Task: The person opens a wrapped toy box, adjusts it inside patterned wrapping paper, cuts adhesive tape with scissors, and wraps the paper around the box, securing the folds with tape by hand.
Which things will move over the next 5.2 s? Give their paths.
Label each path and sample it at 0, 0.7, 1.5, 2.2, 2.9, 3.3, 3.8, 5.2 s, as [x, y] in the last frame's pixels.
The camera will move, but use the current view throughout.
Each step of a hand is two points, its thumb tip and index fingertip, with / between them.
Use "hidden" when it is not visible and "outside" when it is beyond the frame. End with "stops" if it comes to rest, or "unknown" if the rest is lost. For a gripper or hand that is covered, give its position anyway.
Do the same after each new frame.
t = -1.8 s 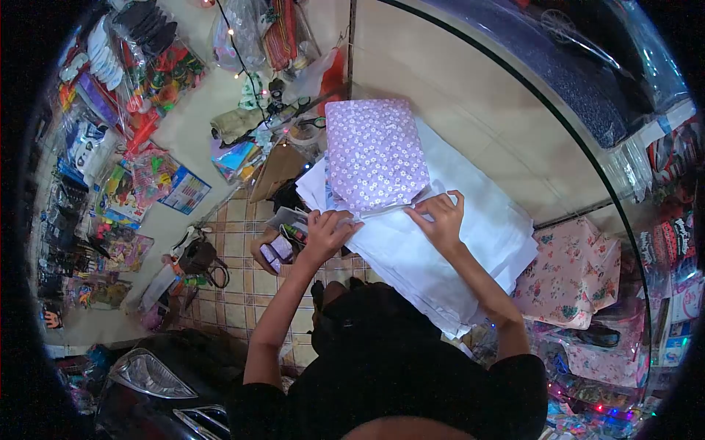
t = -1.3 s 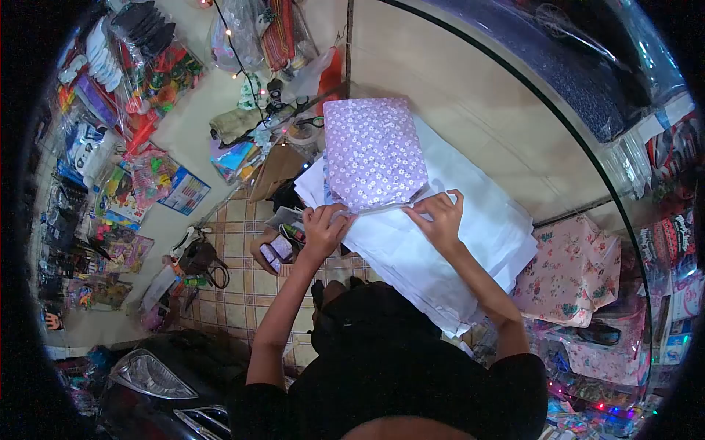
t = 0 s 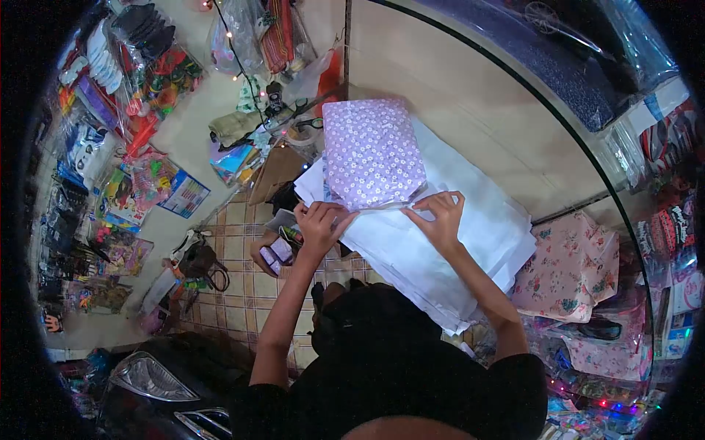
left hand: [351, 216]/[341, 215] [349, 216]/[336, 207] [352, 219]/[355, 213] [351, 222]/[355, 214] [350, 210]/[355, 203] [349, 206]/[354, 198] [344, 201]/[349, 194] [342, 194]/[342, 186]
right hand: [407, 211]/[419, 210] [407, 208]/[419, 207] [419, 209]/[420, 204] [382, 219]/[376, 194] [390, 211]/[385, 193] [396, 202]/[395, 191] [401, 196]/[410, 190] [391, 192]/[395, 188]

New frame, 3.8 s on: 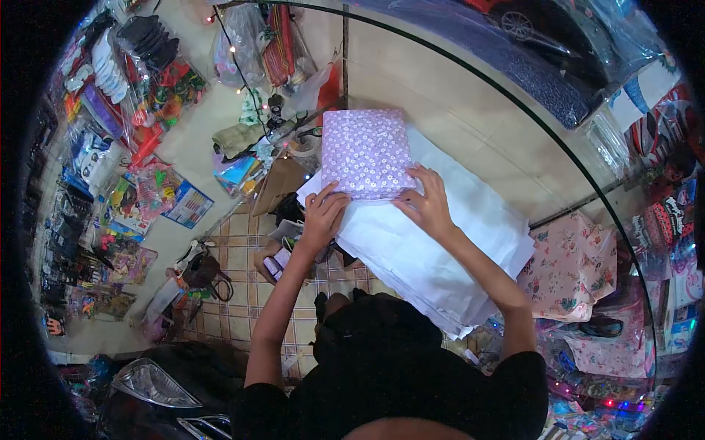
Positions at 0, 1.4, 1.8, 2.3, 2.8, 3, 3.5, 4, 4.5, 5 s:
left hand: [343, 209]/[347, 202] [341, 202]/[340, 195] [341, 203]/[340, 195] [343, 199]/[333, 188] [333, 195]/[325, 180] [328, 194]/[326, 180] [312, 195]/[329, 178] [367, 195]/[376, 176] [384, 198]/[393, 170] [387, 194]/[396, 170]
right hand: [398, 203]/[406, 197] [388, 199]/[392, 196] [379, 197]/[393, 197] [379, 195]/[389, 194] [378, 195]/[389, 194] [378, 195]/[388, 194] [377, 195]/[387, 194] [384, 201]/[390, 194] [396, 199]/[404, 196] [397, 195]/[406, 184]

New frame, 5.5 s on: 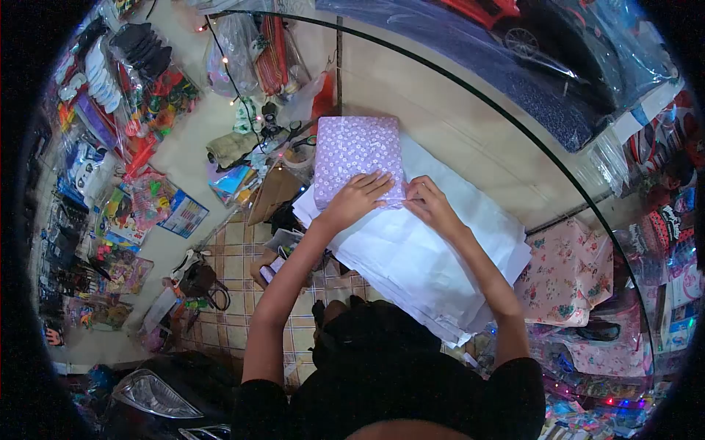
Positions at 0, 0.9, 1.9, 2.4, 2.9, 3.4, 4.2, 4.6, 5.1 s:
box wrapped in purple floral paper: [358, 162] [340, 153] [340, 153] [338, 151] [337, 155] [320, 151] [352, 198] [347, 206] [351, 200]
left hand: [385, 207]/[392, 182] [340, 208]/[310, 177] [349, 208]/[344, 172] [322, 210]/[330, 185] [316, 202]/[327, 183] [287, 198]/[288, 160] [288, 188]/[279, 184] [295, 193]/[292, 187] [283, 194]/[272, 187]
right hand: [406, 205]/[411, 197] [353, 211]/[342, 181] [362, 202]/[348, 178] [342, 220]/[347, 179] [345, 208]/[346, 180] [328, 213]/[325, 151] [298, 195]/[290, 181] [313, 175]/[312, 169] [351, 147]/[345, 137]

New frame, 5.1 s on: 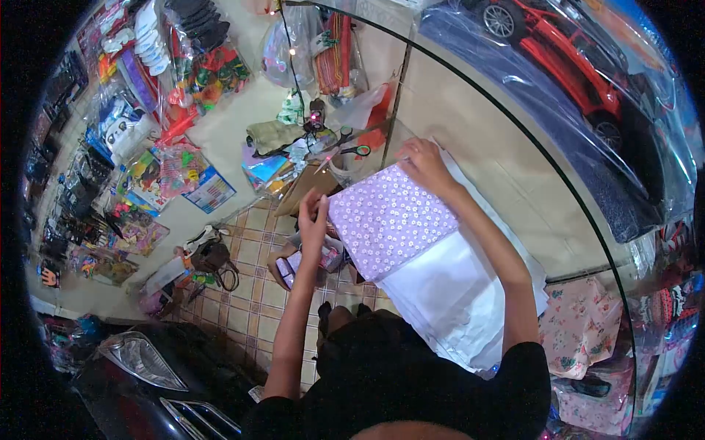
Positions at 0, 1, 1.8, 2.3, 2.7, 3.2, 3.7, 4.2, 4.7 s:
box wrapped in purple floral paper: [392, 220] [383, 194] [383, 214] [379, 214] [377, 215] [375, 216] [381, 213] [385, 214] [380, 184]
left hand: [325, 200]/[315, 190] [316, 217]/[320, 201] [376, 219]/[375, 192] [365, 223]/[355, 195] [337, 208]/[322, 183] [361, 198]/[344, 170] [366, 198]/[361, 174] [341, 188]/[320, 178] [341, 194]/[316, 170]
right hand: [402, 167]/[398, 156] [458, 167]/[443, 168] [381, 215]/[383, 188] [396, 213]/[403, 185] [396, 211]/[405, 185] [395, 213]/[403, 186] [365, 190]/[370, 165] [411, 181]/[432, 164] [424, 186]/[444, 164]

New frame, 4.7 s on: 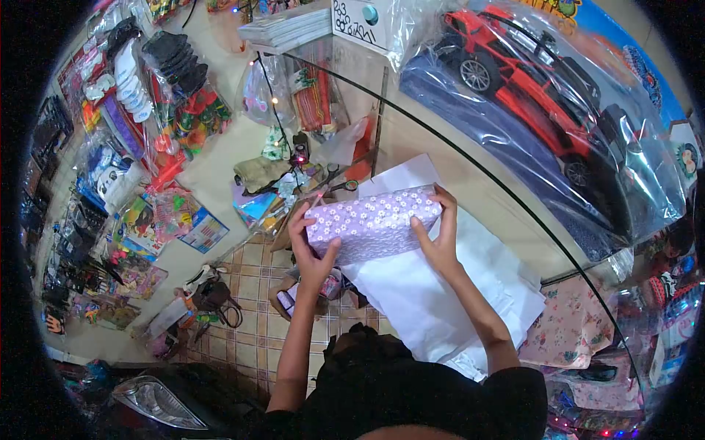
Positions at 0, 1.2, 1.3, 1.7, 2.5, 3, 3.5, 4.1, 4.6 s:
box wrapped in purple floral paper: [373, 223] [359, 235] [355, 238] [379, 216] [386, 216] [378, 216] [360, 220] [361, 230] [360, 239]
left hand: [338, 237]/[313, 217] [297, 255]/[298, 242] [300, 266]/[292, 251] [370, 278]/[351, 259] [374, 270]/[375, 259] [365, 266]/[363, 261] [392, 272]/[325, 240] [338, 271]/[311, 208] [332, 276]/[323, 224]
right hand: [414, 220]/[431, 196] [392, 245]/[410, 202] [388, 245]/[409, 187] [391, 255]/[364, 216] [389, 278]/[388, 264] [380, 273]/[380, 258] [387, 260]/[371, 213] [371, 257]/[360, 228] [393, 222]/[385, 200]

